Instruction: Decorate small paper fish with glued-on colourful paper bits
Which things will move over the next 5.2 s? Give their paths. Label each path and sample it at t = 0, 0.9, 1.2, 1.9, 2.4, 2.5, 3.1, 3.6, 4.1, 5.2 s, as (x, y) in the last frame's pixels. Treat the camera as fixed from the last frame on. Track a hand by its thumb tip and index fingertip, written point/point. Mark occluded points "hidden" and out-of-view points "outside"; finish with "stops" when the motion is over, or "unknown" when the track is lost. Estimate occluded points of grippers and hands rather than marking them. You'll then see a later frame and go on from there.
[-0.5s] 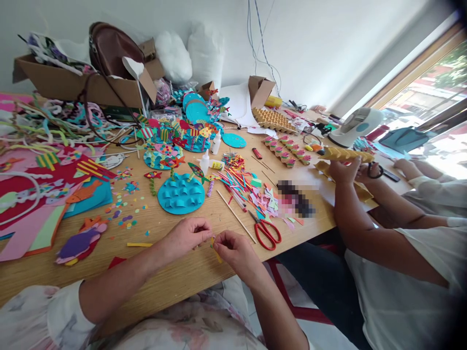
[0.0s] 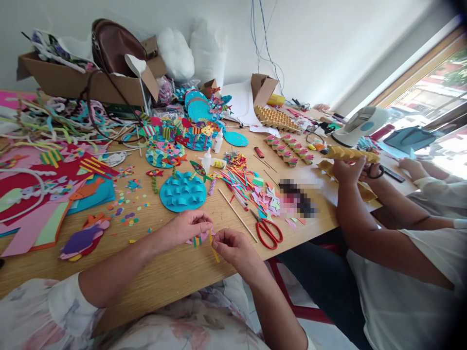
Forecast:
yellow paper strip: (214, 248) (207, 240) (204, 240) (201, 239) (202, 239) (201, 239) (202, 238) (201, 238) (201, 239) (203, 245)
left hand: (214, 227)/(211, 226) (210, 228)/(203, 231) (204, 228)/(200, 231) (201, 224)/(200, 229) (201, 224)/(200, 229) (201, 224)/(200, 229) (200, 224)/(200, 229) (199, 223)/(201, 227) (201, 232)/(204, 236) (200, 241)/(208, 244)
right hand: (212, 242)/(215, 247) (213, 249)/(204, 248) (208, 249)/(203, 252) (205, 248)/(201, 251) (206, 247)/(202, 251) (206, 247)/(201, 251) (206, 247)/(202, 251) (205, 248)/(202, 252) (205, 248)/(201, 250) (206, 249)/(204, 255)

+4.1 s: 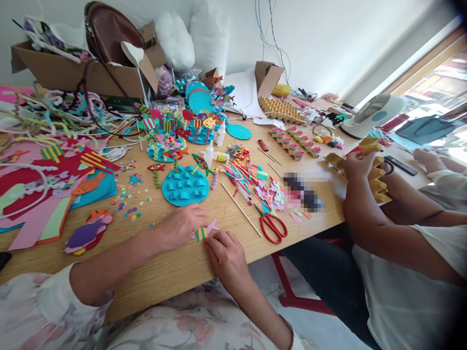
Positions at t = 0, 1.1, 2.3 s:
left hand: (204, 227)/(207, 231) (203, 236)/(211, 239) (205, 240)/(210, 243)

